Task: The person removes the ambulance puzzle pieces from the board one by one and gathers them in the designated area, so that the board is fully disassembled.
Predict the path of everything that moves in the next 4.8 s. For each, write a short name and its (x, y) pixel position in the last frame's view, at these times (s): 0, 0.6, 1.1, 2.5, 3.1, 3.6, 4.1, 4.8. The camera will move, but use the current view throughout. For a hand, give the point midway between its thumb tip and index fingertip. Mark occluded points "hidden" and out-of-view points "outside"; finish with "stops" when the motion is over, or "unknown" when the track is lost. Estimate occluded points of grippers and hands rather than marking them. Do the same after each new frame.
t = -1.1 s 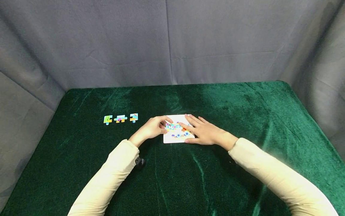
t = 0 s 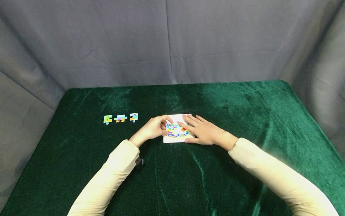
blue and purple jigsaw piece: (170, 128) (171, 128) (170, 126) (158, 124) (136, 124) (122, 128) (111, 128) (107, 131)
left hand: (171, 127) (171, 127) (169, 124) (158, 121) (136, 120) (123, 124) (113, 126) (108, 128)

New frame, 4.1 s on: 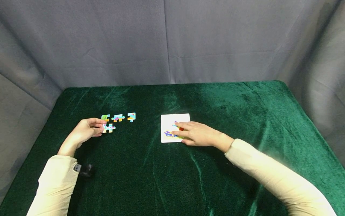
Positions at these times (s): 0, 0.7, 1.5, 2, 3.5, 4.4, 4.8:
left hand: (110, 126) (106, 128) (104, 126) (115, 120) (170, 124) (175, 124) (176, 125)

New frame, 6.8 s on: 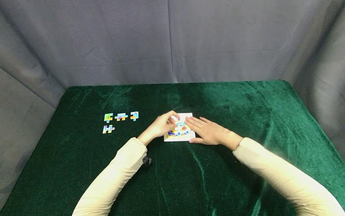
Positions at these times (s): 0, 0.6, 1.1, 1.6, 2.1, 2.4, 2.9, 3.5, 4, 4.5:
light blue and white jigsaw piece: (180, 125) (172, 122) (157, 123) (138, 125) (126, 126) (122, 126) stops
left hand: (178, 121) (171, 117) (157, 117) (139, 119) (128, 122) (124, 122) stops

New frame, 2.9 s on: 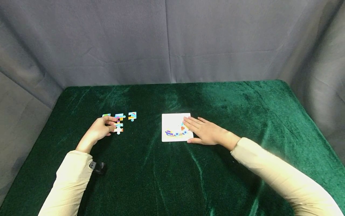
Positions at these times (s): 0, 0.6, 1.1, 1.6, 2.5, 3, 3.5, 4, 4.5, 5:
left hand: (121, 123) (121, 123) (122, 123) (121, 123) (142, 117) (161, 119) (176, 122) (182, 125) stops

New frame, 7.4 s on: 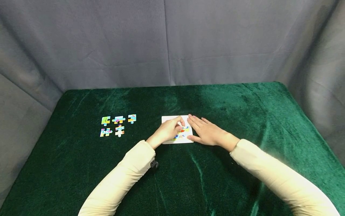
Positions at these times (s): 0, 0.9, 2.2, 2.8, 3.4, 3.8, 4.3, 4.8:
jigsaw piece with red cross: (185, 129) (182, 130) (168, 127) (160, 121) (156, 124) (150, 122) (140, 121) (134, 127)
left hand: (183, 125) (182, 124) (171, 124) (162, 120) (159, 119) (152, 119) (144, 118) (137, 124)

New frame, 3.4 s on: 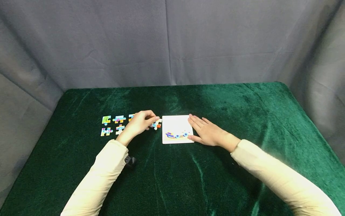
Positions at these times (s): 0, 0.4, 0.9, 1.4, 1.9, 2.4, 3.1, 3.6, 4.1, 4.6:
jigsaw piece with red cross: (157, 124) (151, 121) (141, 121) (135, 127) (133, 127) stops
left hand: (160, 119) (153, 119) (144, 118) (137, 123) (135, 124) (134, 124) (134, 125) (135, 124) (154, 126) (170, 134)

